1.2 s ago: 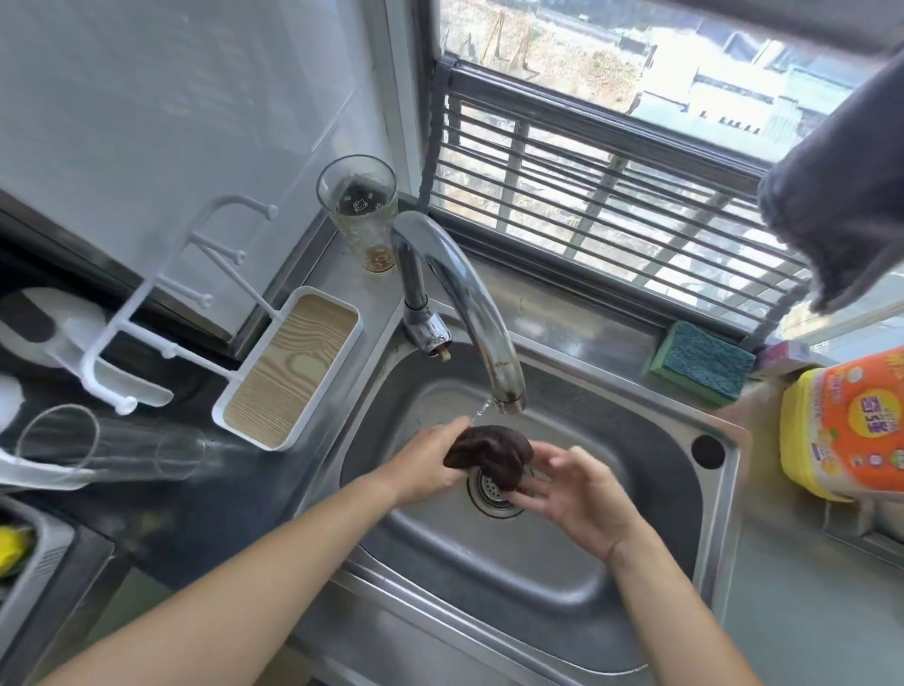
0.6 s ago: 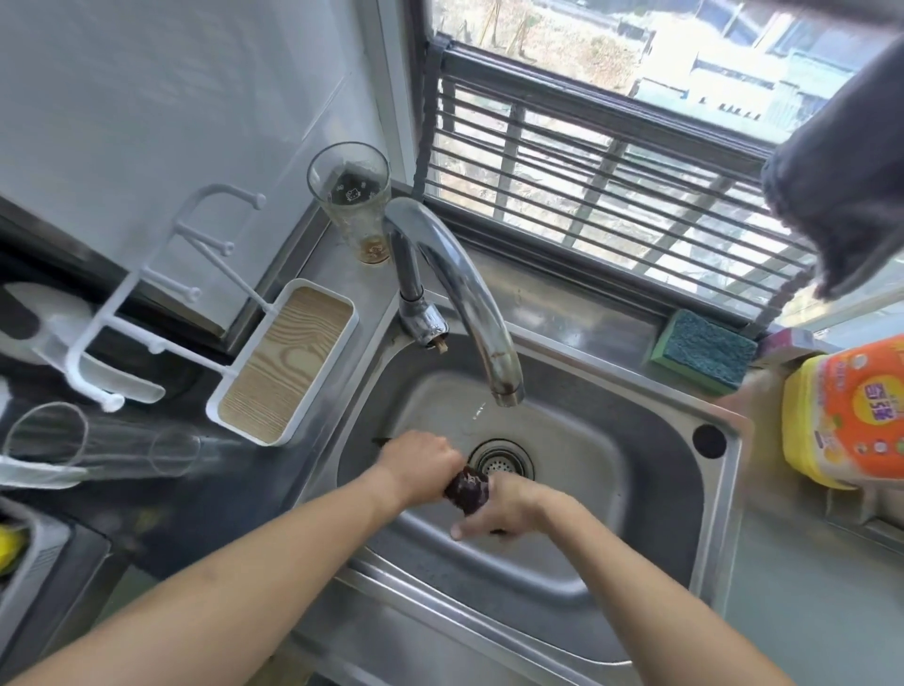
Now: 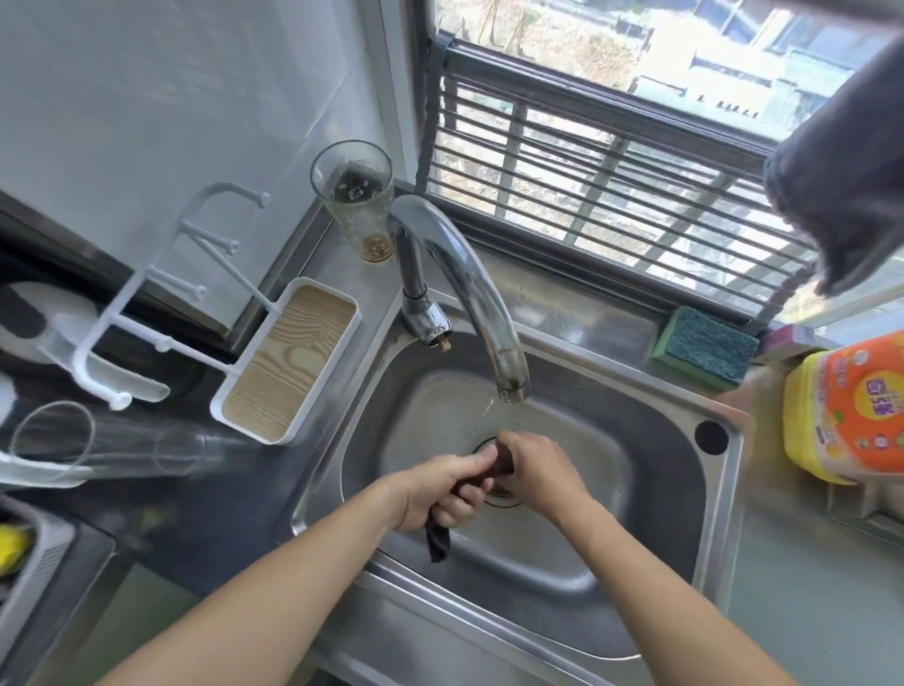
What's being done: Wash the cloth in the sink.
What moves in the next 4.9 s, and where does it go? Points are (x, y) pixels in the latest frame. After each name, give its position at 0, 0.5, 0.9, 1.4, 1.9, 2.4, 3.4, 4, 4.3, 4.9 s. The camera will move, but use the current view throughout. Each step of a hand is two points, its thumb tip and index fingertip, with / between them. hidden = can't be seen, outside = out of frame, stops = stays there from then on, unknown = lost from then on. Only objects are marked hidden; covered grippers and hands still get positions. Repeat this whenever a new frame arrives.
dark brown cloth: (473, 481) (500, 500) (484, 482) (490, 491) (478, 470) (474, 495) (491, 509) (490, 482) (500, 480) (513, 465)
left hand: (499, 457)/(485, 486) (481, 463)/(498, 460) (466, 481)/(460, 476) (519, 487)/(498, 491) (490, 434)/(473, 436) (501, 493)/(484, 392) (472, 484)/(470, 480) (493, 518)/(489, 514) (507, 493)/(505, 493) (478, 469)/(478, 461)
right hand: (492, 469)/(499, 455) (474, 513)/(449, 527) (490, 495)/(499, 485) (515, 482)/(523, 470) (466, 494)/(473, 477) (487, 444)/(487, 449) (471, 539)/(474, 565) (496, 480)/(504, 477) (516, 472)/(521, 462) (561, 432)/(538, 445)

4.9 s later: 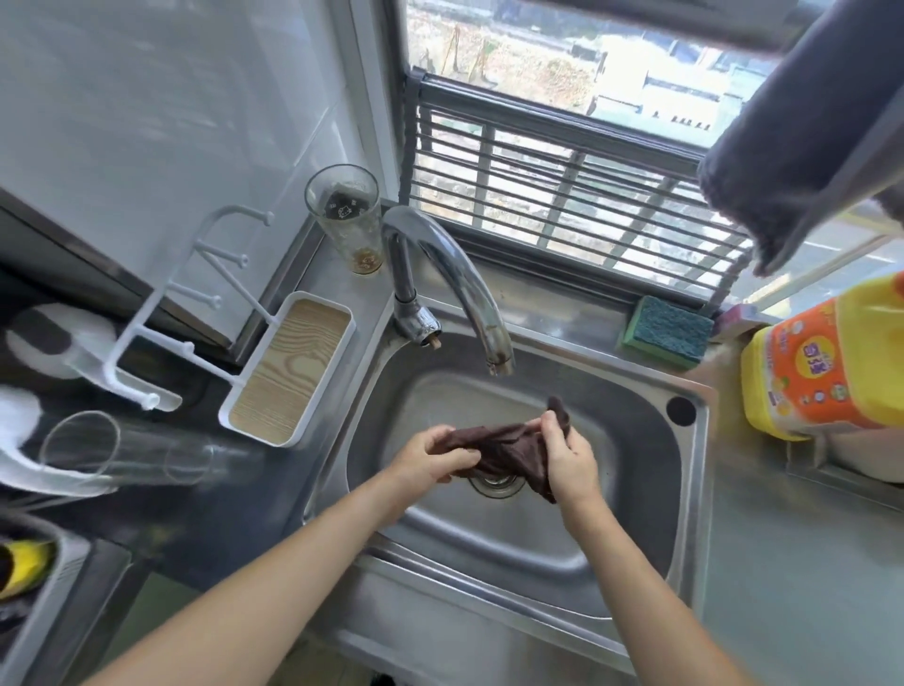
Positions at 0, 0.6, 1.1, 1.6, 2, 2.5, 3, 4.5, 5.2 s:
dark brown cloth: (506, 450) (505, 445) (489, 451) (489, 447) (496, 472) (504, 440) (488, 432) (502, 498) (779, 516)
left hand: (474, 456)/(474, 449) (468, 449)/(490, 436) (468, 425)/(487, 411) (491, 416)/(510, 414) (463, 472)/(468, 460) (424, 429)/(412, 396) (411, 438)/(427, 398) (475, 474)/(476, 478) (730, 502)/(710, 486)
right hand: (547, 415)/(527, 429) (591, 433)/(587, 420) (520, 461)/(521, 465) (549, 392)/(487, 436) (541, 424)/(519, 426) (585, 411)/(579, 418) (565, 445)/(565, 435) (527, 488)/(526, 485) (815, 528)/(868, 517)

